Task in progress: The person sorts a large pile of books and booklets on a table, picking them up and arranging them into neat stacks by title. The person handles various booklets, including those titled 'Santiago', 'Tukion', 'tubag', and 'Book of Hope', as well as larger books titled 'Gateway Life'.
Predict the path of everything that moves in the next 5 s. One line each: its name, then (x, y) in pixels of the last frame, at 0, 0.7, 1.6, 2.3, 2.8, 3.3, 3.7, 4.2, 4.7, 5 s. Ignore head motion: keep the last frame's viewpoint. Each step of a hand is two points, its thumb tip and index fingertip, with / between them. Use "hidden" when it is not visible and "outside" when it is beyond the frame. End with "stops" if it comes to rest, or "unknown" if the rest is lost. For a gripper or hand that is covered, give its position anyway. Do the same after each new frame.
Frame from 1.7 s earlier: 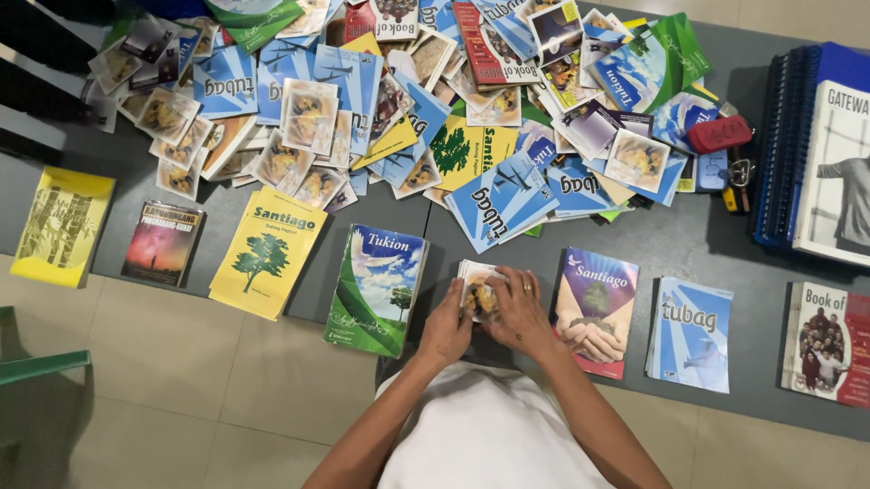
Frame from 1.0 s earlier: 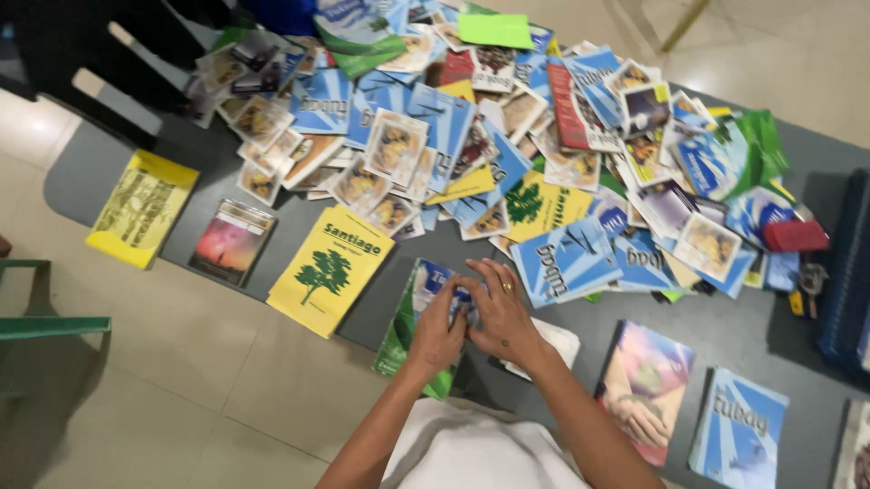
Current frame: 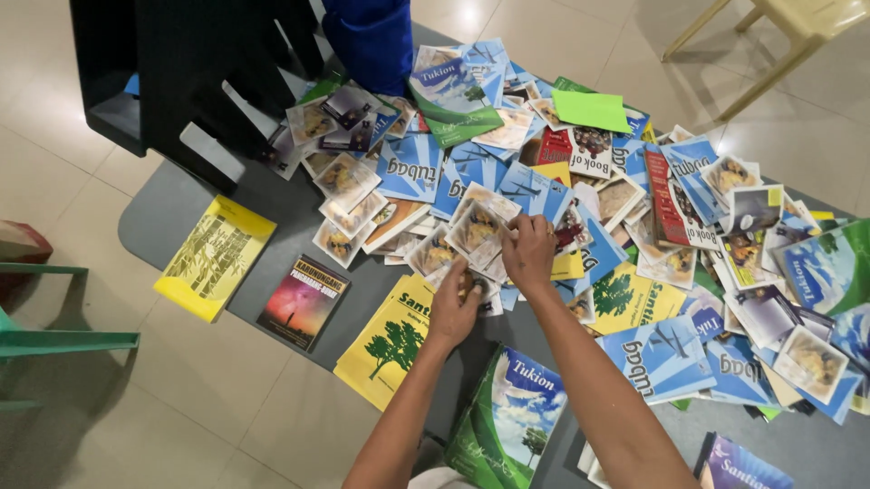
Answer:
small white-bordered picture card: (481, 228) (599, 371) (603, 441) (613, 454) (613, 454) (613, 454) (613, 454) (613, 454) hidden hidden
small white-bordered picture card: hidden (492, 220) (492, 220) (492, 220) (492, 220) (480, 210) (480, 212) (567, 342) (623, 458) (619, 458)
left hand: (476, 290)/(462, 260) (580, 375)/(582, 369) (613, 477)/(597, 434) (587, 449)/(582, 403) (518, 336)/(508, 301) (474, 269)/(466, 240) (478, 268)/(465, 242) (535, 350)/(531, 322) (594, 473)/(580, 433) (595, 480)/(573, 427)
right hand: (502, 238)/(513, 224) (609, 402)/(642, 353) outside/(648, 450) (598, 449)/(602, 406) (525, 337)/(530, 294) (477, 246)/(500, 200) (484, 244)/(500, 197) (568, 380)/(600, 331) outside/(653, 443) outside/(642, 444)

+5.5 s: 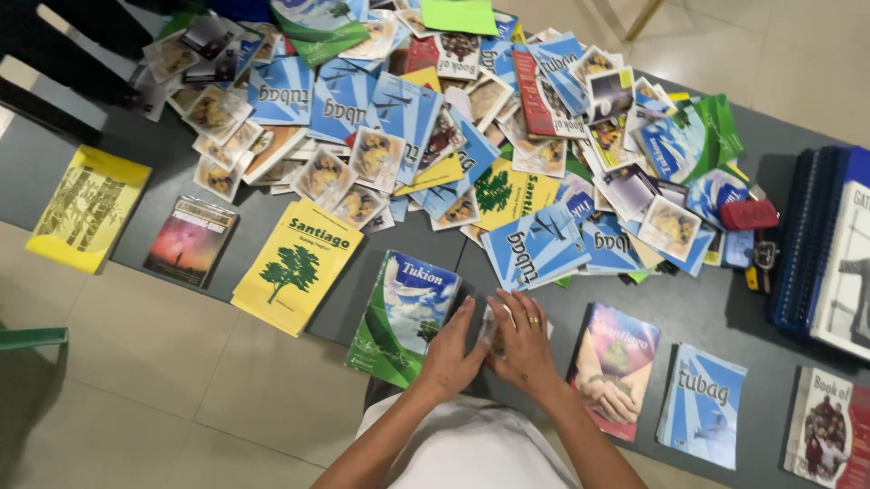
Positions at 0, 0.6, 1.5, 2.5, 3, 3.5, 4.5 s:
small white-bordered picture card: (510, 330) (493, 330) (468, 329) hidden hidden hidden hidden
small white-bordered picture card: (377, 158) (370, 155) (386, 190) (506, 335) (494, 331) (507, 330) (507, 330)
blue tubag booklet: (405, 122) (405, 122) (405, 122) (405, 122) (405, 122) (405, 122) (416, 138)
left hand: (485, 340)/(468, 301) (379, 229)/(363, 204) (370, 213)/(349, 186) (486, 344)/(473, 315) (485, 345)/(468, 307) (410, 244)/(392, 214) (403, 205)/(397, 156)
right hand: (482, 347)/(492, 298) (374, 209)/(380, 153) (390, 224)/(396, 158) (499, 367)/(513, 312) (493, 370)/(495, 302) (421, 241)/(430, 209) (444, 192)/(449, 188)

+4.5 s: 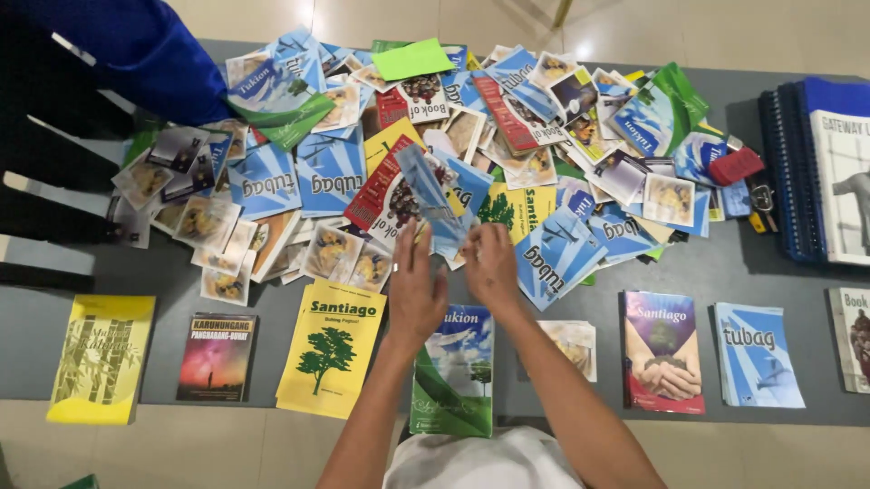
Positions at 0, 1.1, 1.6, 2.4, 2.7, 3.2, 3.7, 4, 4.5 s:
blue tubag booklet: (431, 198) (767, 374) (760, 355) stops
blue tubag booklet: (330, 171) (330, 171) (330, 171) (330, 171) (330, 171) (330, 171) (330, 171) (330, 171) (301, 176)
left hand: (441, 270)/(426, 226) (744, 409)/(716, 353) (758, 390)/(716, 343) (760, 392)/(732, 357) (655, 413)/(635, 377) (489, 436)/(472, 400) (405, 350)/(390, 321) (362, 285)/(349, 262) (308, 237)/(290, 216)
right hand: (470, 242)/(474, 236) (792, 390)/(813, 365) (792, 380)/(804, 356) (770, 377)/(763, 363) (661, 394)/(653, 380) (493, 426)/(484, 407) (409, 334)/(401, 321) (370, 266)/(365, 247) (318, 196)/(339, 171)

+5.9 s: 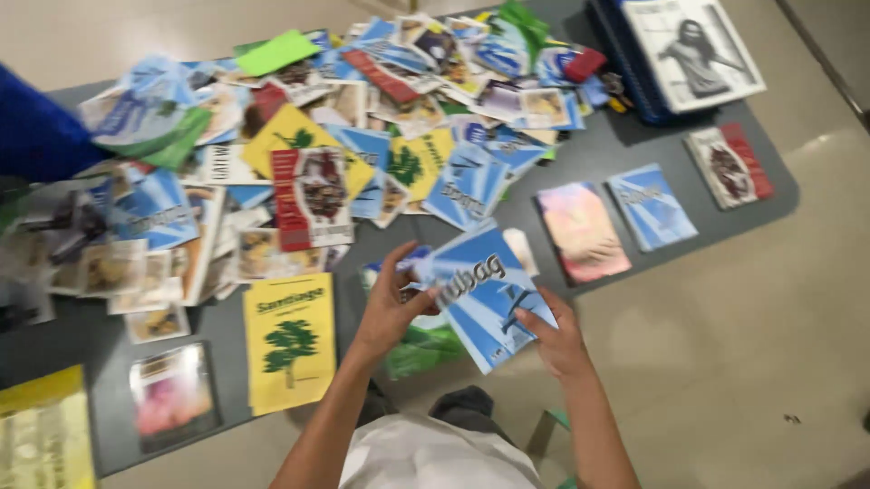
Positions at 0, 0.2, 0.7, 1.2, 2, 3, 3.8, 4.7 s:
blue tubag booklet: (485, 295) (569, 292) (661, 279) (649, 204) (668, 193) (709, 211) hidden hidden
left hand: (437, 295)/(420, 252) (532, 327)/(513, 287) (637, 307)/(612, 263) (647, 237)/(617, 209) (651, 227)/(607, 210) (534, 316)/(506, 301) (340, 316)/(311, 304) (148, 320)/(105, 319)
right hand: (516, 316)/(513, 295) (588, 318)/(589, 301) (684, 300)/(688, 283) (671, 227)/(670, 216) (669, 203)/(666, 187) (527, 307)/(512, 297) (329, 305)/(317, 302) (179, 329)/(167, 317)

